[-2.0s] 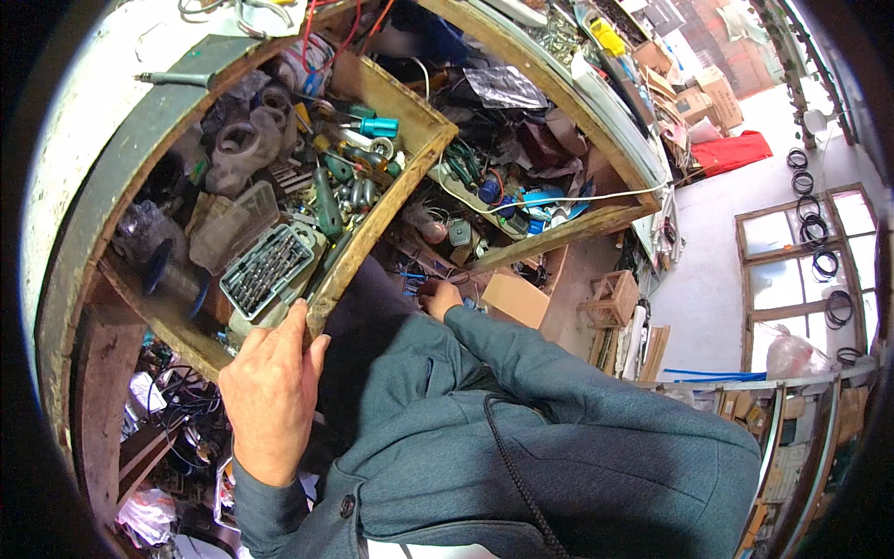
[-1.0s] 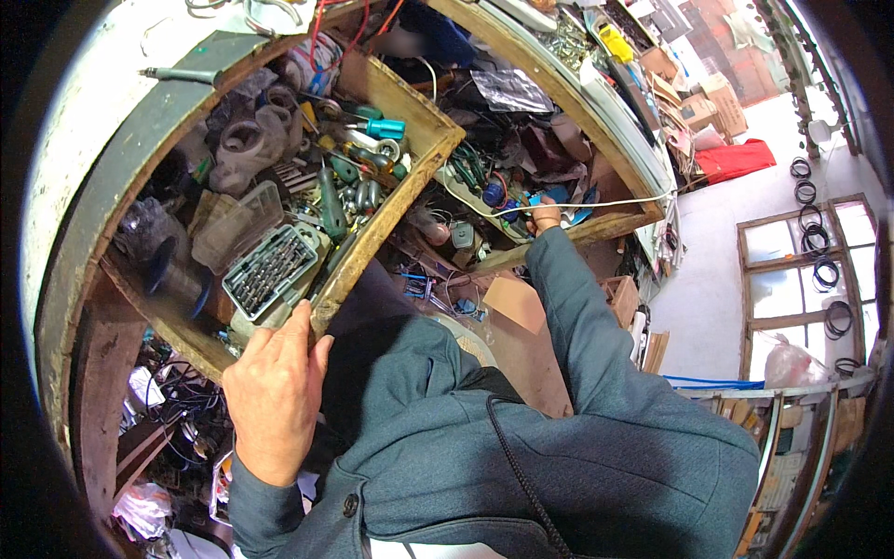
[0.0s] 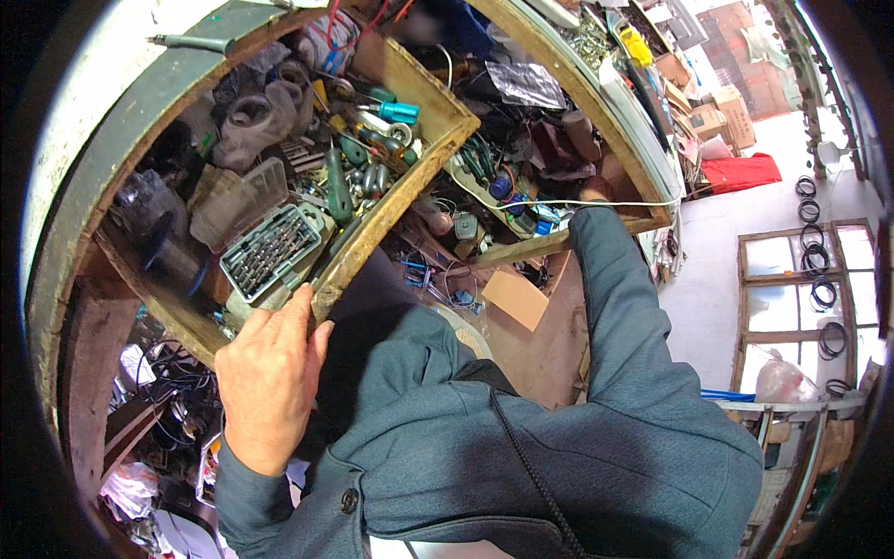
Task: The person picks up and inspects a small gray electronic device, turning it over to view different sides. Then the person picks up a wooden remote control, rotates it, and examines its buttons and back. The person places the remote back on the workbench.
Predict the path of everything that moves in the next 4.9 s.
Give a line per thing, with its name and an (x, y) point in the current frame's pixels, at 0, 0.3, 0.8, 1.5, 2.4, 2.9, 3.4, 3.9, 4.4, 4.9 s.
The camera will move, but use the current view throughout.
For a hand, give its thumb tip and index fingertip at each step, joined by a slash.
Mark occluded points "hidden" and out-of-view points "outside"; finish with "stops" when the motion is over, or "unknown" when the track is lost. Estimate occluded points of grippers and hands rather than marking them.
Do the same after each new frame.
right hand: (579, 185)/(584, 188) (580, 185)/(584, 188) (585, 180)/(587, 184) (581, 187)/(582, 193) (569, 190)/(570, 191) (522, 223)/(524, 216) (538, 195)/(538, 186) (560, 187)/(562, 181) (564, 194)/(562, 182) (553, 192)/(546, 193)

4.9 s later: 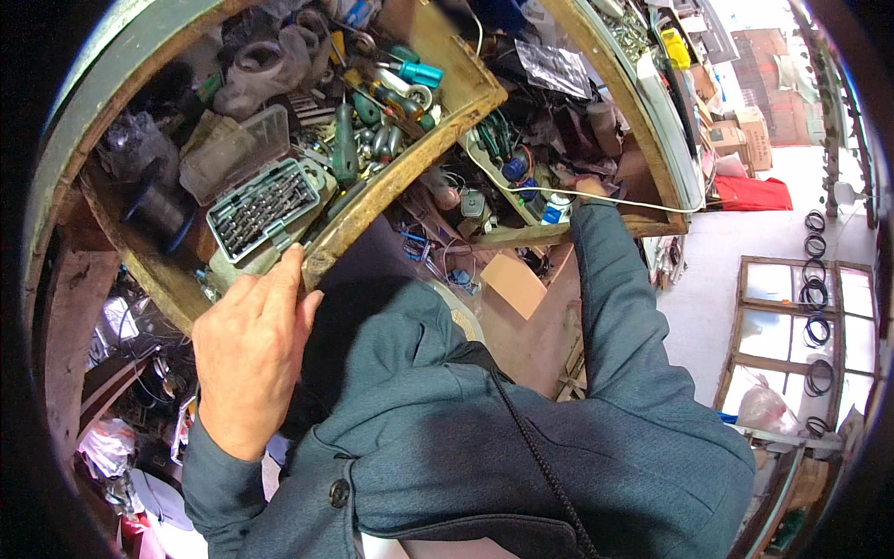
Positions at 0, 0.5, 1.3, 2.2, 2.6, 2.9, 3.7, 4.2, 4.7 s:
left hand: (306, 305)/(299, 245) (305, 305)/(298, 246) (305, 305)/(297, 248) (304, 306)/(298, 248) (305, 307)/(299, 247) (304, 310)/(297, 251) (302, 307)/(296, 249) (302, 314)/(296, 253) (298, 330)/(291, 262)
right hand: (567, 183)/(559, 182) (571, 186)/(577, 185) (571, 187)/(568, 191) (553, 190)/(564, 199) (559, 197)/(574, 206) (561, 190)/(565, 193) (546, 179)/(547, 172) (573, 185)/(575, 181) (579, 172)/(579, 169)

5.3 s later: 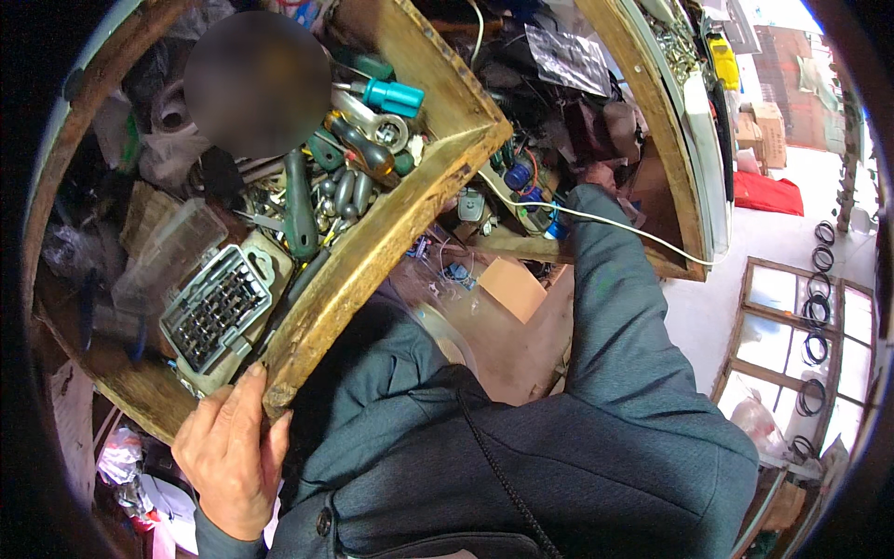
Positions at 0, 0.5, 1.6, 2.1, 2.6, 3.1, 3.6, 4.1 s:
small gold portable radio with keypad: hidden hidden hidden (604, 154) (578, 242) (413, 264) (87, 286) (128, 247)
left hand: (277, 425)/(254, 371) (272, 428)/(251, 370) (277, 412)/(258, 365) (285, 399)/(262, 364) (286, 390)/(263, 353) (283, 395)/(255, 353) (91, 331)/(87, 268) (129, 285)/(103, 225)
right hand: (592, 167)/(595, 170) (583, 167)/(589, 171) (612, 144)/(612, 146) (627, 148)/(611, 143) (594, 240)/(582, 228) (413, 333)/(476, 191) (135, 347)/(54, 192) (147, 270)/(112, 227)

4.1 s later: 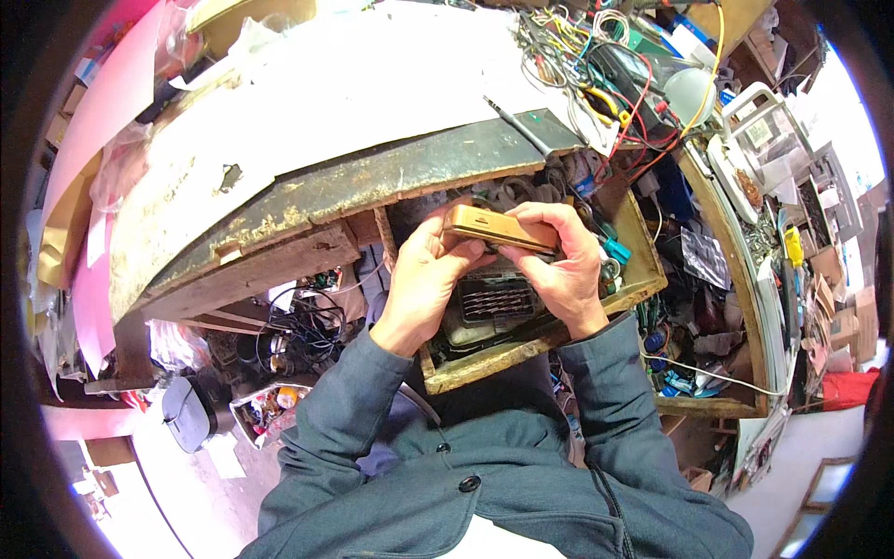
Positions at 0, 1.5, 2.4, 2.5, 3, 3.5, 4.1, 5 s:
small gold portable radio with keypad: (503, 229) (507, 241) (511, 238) (508, 240) (505, 242) (505, 246) (513, 247) (501, 236)
left hand: (479, 244)/(478, 209) (468, 230)/(479, 213) (488, 244)/(481, 218) (491, 247)/(475, 217) (490, 242)/(473, 221) (457, 219)/(477, 237) (478, 237)/(484, 219) (473, 235)/(477, 217)
right hand: (506, 246)/(522, 215) (520, 249)/(524, 210) (540, 219)/(506, 234) (537, 222)/(505, 245) (527, 228)/(499, 261) (531, 233)/(500, 265) (536, 228)/(506, 256) (540, 228)/(503, 238)

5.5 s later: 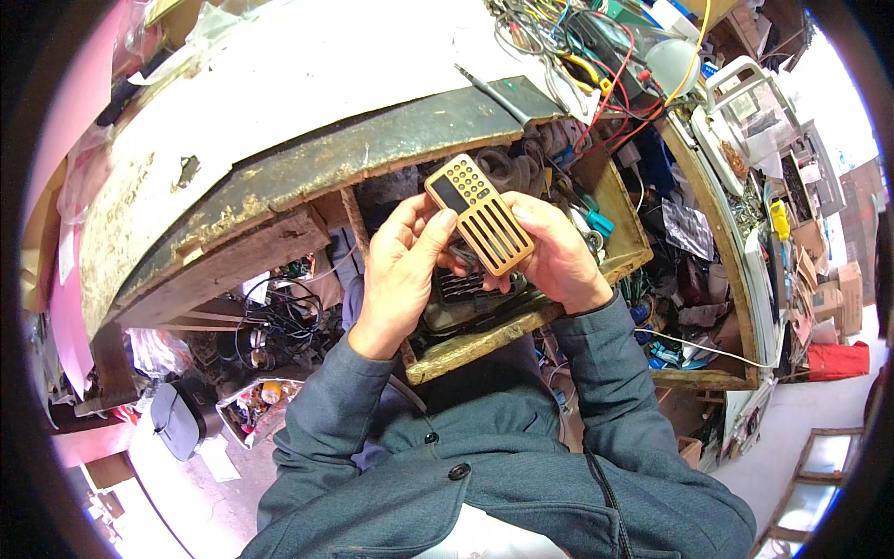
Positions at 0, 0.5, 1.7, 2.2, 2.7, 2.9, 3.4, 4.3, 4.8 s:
small gold portable radio with keypad: (479, 214) (474, 215) (464, 219) (452, 211) (450, 214) (451, 216) (458, 224) (465, 226) (476, 233)
left hand: (448, 214)/(455, 197) (458, 221)/(458, 197) (463, 251)/(442, 185) (443, 231)/(424, 185) (437, 216)/(435, 193) (440, 213)/(435, 191) (462, 225)/(448, 204) (470, 228)/(454, 203) (491, 272)/(473, 212)
right hand: (521, 206)/(481, 214) (513, 217)/(486, 208) (483, 254)/(498, 191) (501, 250)/(518, 164) (509, 232)/(510, 189) (505, 231)/(506, 202) (504, 236)/(501, 230) (508, 238)/(503, 230) (497, 247)/(493, 209)

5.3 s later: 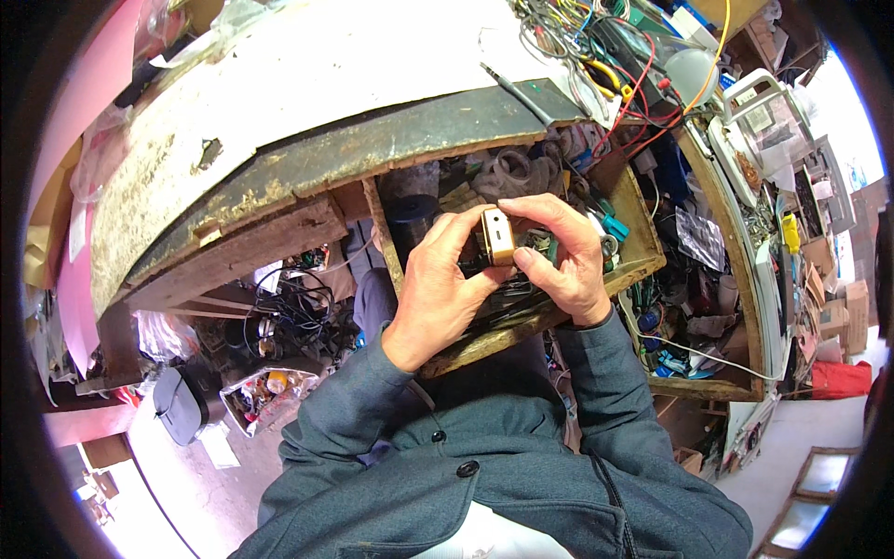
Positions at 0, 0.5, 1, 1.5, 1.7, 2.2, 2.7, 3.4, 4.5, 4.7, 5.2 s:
small gold portable radio with keypad: (496, 236) (496, 239) (497, 236) (506, 233) (506, 230) (508, 213) (498, 216) (489, 226) (477, 223) (483, 226) (471, 227)
left hand: (505, 270)/(491, 212) (501, 277)/(490, 220) (504, 274)/(492, 217) (502, 271)/(490, 212) (501, 269)/(489, 207) (500, 255)/(457, 187) (493, 255)/(460, 194) (485, 246)/(454, 190) (478, 244)/(435, 180) (482, 250)/(441, 180) (465, 244)/(437, 182)
right hand: (517, 256)/(511, 205) (515, 254)/(509, 209) (521, 246)/(512, 204) (508, 255)/(510, 198) (512, 251)/(513, 193) (575, 209)/(547, 166) (561, 222)/(538, 166) (548, 222)/(529, 195) (524, 223)/(517, 201) (520, 224)/(517, 204) (491, 262)/(496, 235)

